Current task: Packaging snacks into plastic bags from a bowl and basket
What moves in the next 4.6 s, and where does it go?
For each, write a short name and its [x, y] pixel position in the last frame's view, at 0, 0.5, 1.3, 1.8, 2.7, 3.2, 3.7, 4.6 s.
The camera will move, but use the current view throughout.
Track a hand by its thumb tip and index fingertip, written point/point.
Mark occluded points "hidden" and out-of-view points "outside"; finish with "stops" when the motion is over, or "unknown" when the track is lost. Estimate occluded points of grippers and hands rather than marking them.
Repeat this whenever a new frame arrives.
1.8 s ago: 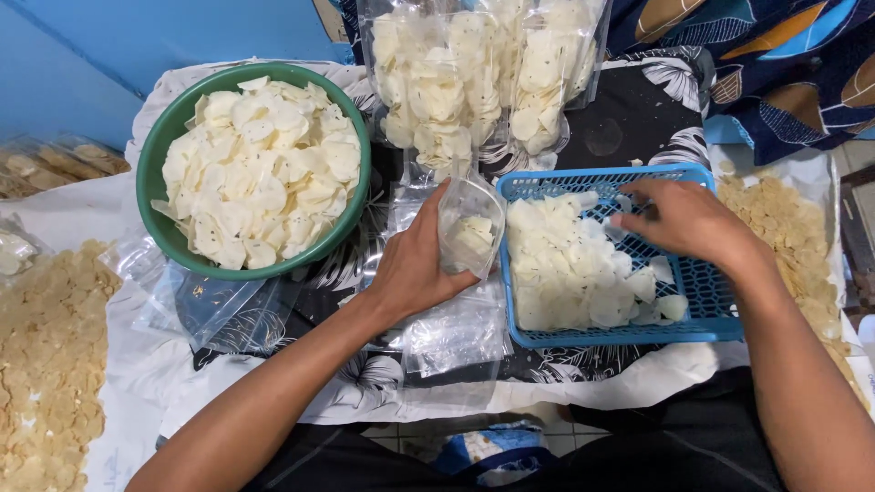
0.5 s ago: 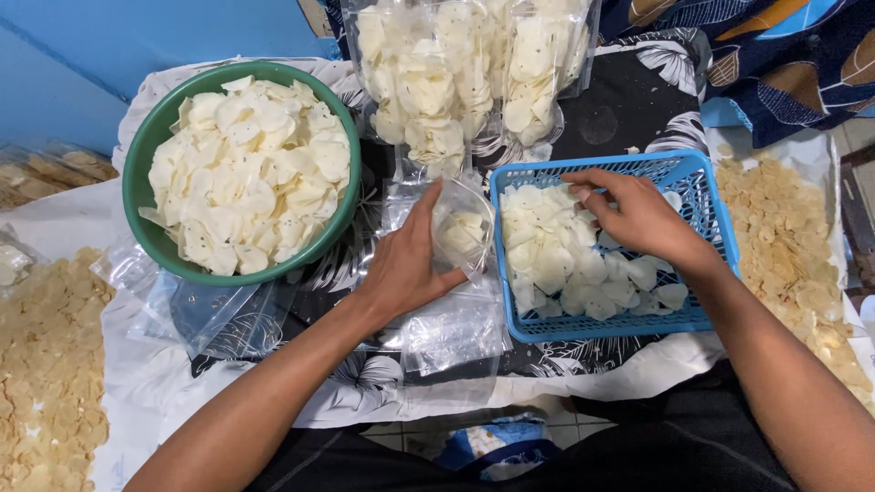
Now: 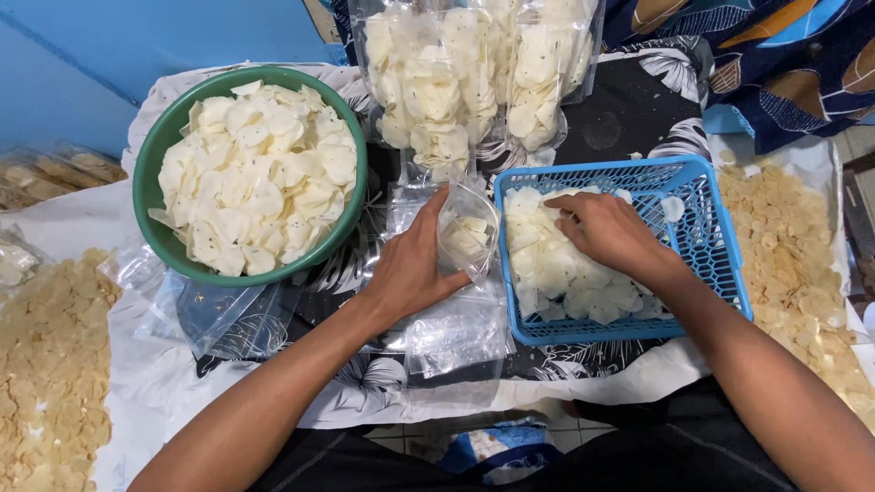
thin white chip: hidden hidden [553, 171] [520, 206] hidden hidden hidden hidden
right hand: [565, 225]/[554, 207] [576, 206]/[562, 190] [578, 176]/[577, 178] [532, 226]/[520, 191] [570, 241]/[562, 228] [592, 198]/[583, 199] [585, 198]/[580, 196] [593, 183]/[587, 168]

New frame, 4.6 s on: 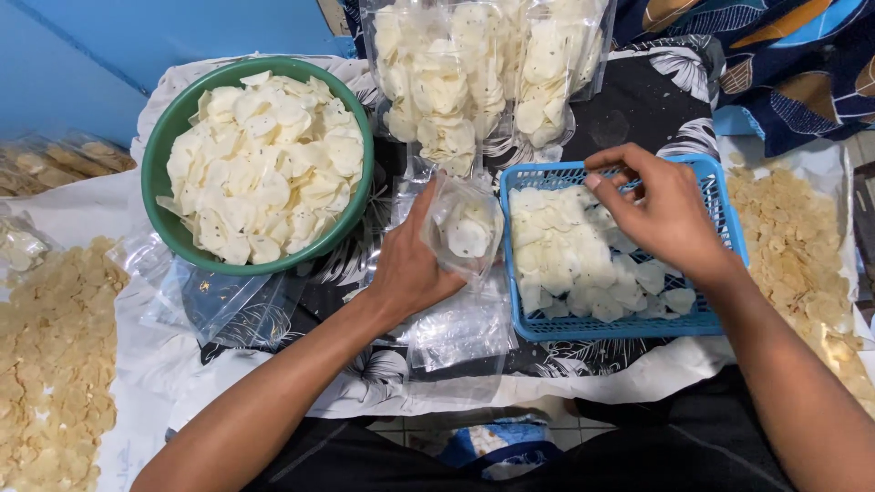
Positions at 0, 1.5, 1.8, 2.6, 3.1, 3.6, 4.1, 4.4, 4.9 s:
open clear plastic bag of chips: [465, 230] [487, 233] [481, 230] [481, 236] [483, 234] [487, 237] [484, 229] stops
round white chip: hidden hidden hidden hidden [561, 171] [518, 207] [484, 232] stops
left hand: [481, 258]/[448, 173] [484, 271]/[463, 192] [483, 272]/[449, 187] [479, 271]/[461, 202] [478, 270]/[460, 198] [483, 274]/[464, 201] [481, 265]/[455, 190] [476, 273]/[454, 207] [478, 267]/[461, 218]
right hand: [600, 182]/[594, 167] [541, 218]/[530, 194] [601, 182]/[600, 171] [559, 233]/[534, 211] [568, 189]/[569, 164] [538, 219]/[525, 199] [576, 182]/[563, 171] [594, 228]/[598, 202] [548, 244]/[544, 221]

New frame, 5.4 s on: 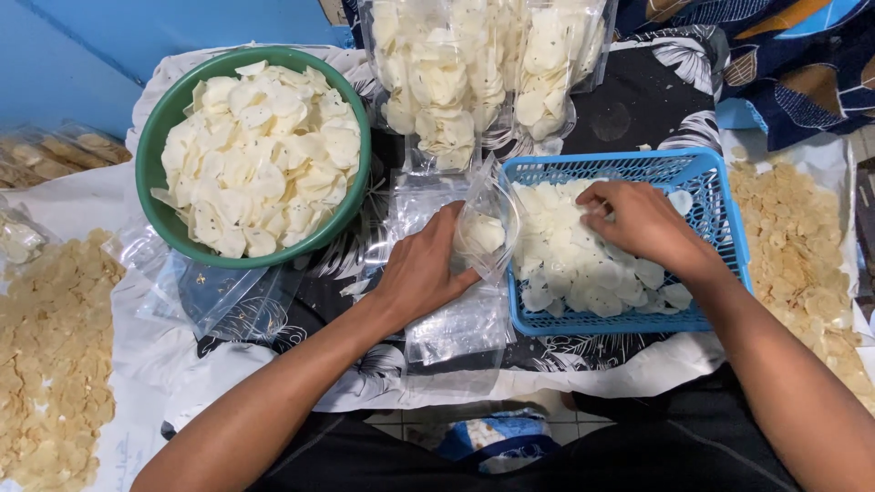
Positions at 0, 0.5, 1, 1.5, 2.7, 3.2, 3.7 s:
round white chip: hidden hidden [566, 198] [485, 231] stops
right hand: [593, 221]/[584, 206] [583, 229]/[574, 209] [583, 202]/[583, 186] [538, 208]/[535, 176] [551, 207]/[537, 192] [548, 196]/[539, 192] [558, 186]/[555, 180]

